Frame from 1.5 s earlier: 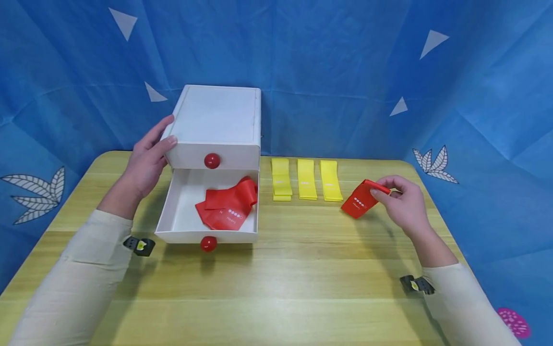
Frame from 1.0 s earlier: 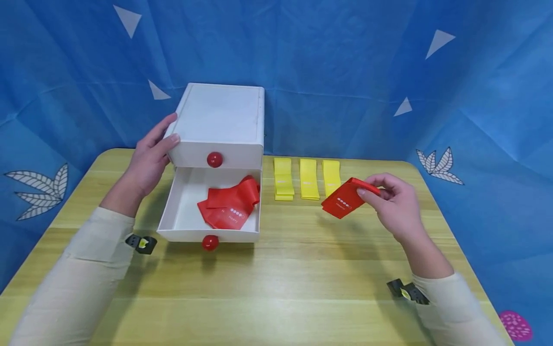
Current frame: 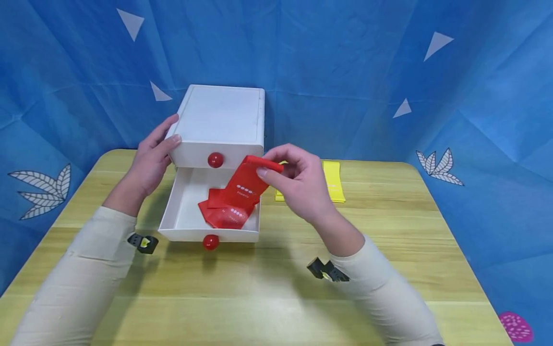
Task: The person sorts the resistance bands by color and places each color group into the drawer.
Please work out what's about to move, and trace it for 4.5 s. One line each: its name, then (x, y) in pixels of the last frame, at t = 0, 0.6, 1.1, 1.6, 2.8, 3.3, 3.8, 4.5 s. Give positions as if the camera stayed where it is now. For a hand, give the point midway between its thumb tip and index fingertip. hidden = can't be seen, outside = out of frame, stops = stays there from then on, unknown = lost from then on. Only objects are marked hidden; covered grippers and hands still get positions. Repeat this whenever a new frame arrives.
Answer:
red resistance band: (246, 185) (190, 207) (205, 211) (214, 206) stops
right hand: (264, 165) (201, 190) (210, 191) (229, 187) (261, 236) (234, 250) (218, 246) (215, 242)

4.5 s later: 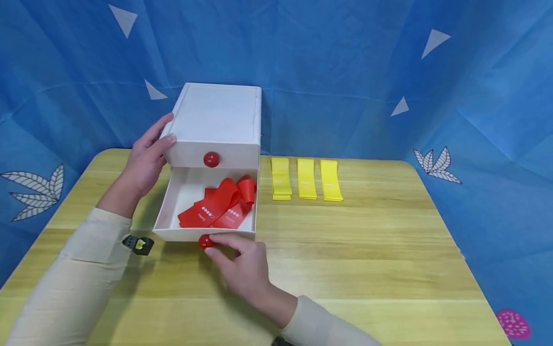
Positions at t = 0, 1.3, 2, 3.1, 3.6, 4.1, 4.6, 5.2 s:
white drawer with red knob: (208, 211) (213, 188) (215, 181) stops
right hand: (210, 241) (218, 199) (221, 184) (227, 198) (221, 198) (221, 198) (220, 197) (219, 203)

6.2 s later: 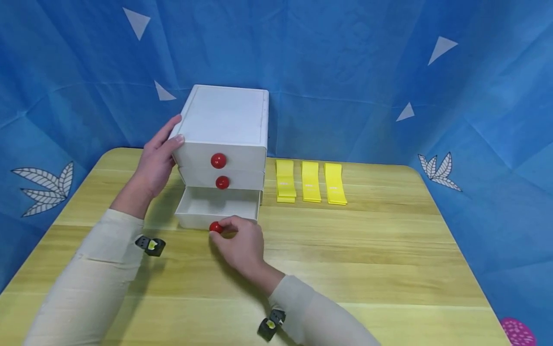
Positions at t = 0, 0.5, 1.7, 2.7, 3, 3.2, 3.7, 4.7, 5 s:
right hand: (217, 229) (214, 241) (251, 218) (286, 156) (287, 149) (291, 150) (290, 158) (289, 165) (291, 166)

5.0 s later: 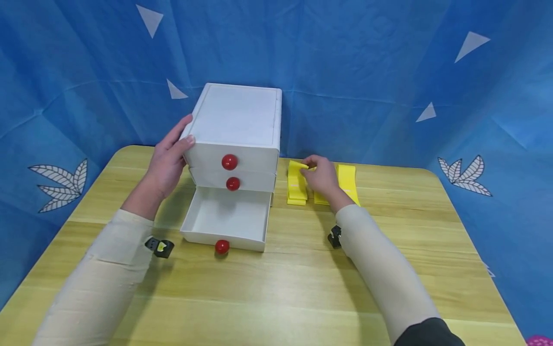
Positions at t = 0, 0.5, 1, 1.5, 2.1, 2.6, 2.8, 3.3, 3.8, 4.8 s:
yellow resistance band: (297, 183) (299, 184) (304, 185) (296, 187) (237, 205) (210, 214) (224, 214) (238, 219) (243, 221) (243, 221)
right hand: (303, 167) (309, 171) (316, 174) (312, 175) (249, 193) (226, 203) (237, 203) (252, 204) (267, 201) (315, 165)

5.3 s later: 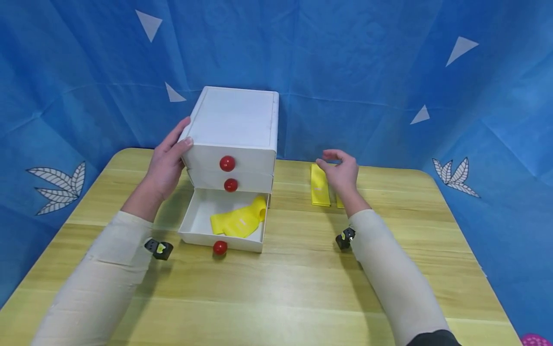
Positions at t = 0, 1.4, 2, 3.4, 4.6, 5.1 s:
yellow resistance band: (320, 185) (319, 184) (320, 186) (276, 193) (220, 215) (231, 219)
right hand: (321, 157) (321, 170) (326, 175) (291, 181) (228, 203) (246, 205)

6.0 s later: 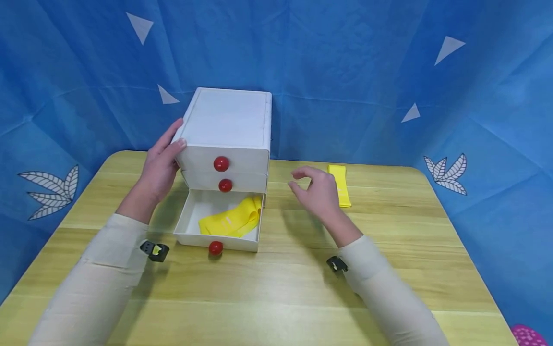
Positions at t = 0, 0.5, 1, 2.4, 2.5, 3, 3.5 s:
yellow resistance band: (341, 185) (341, 185) (341, 185) (337, 191) (337, 191) (323, 194) (289, 195)
right hand: (293, 177) (323, 153) (334, 158) (346, 174) (347, 173) (344, 171) (318, 172)

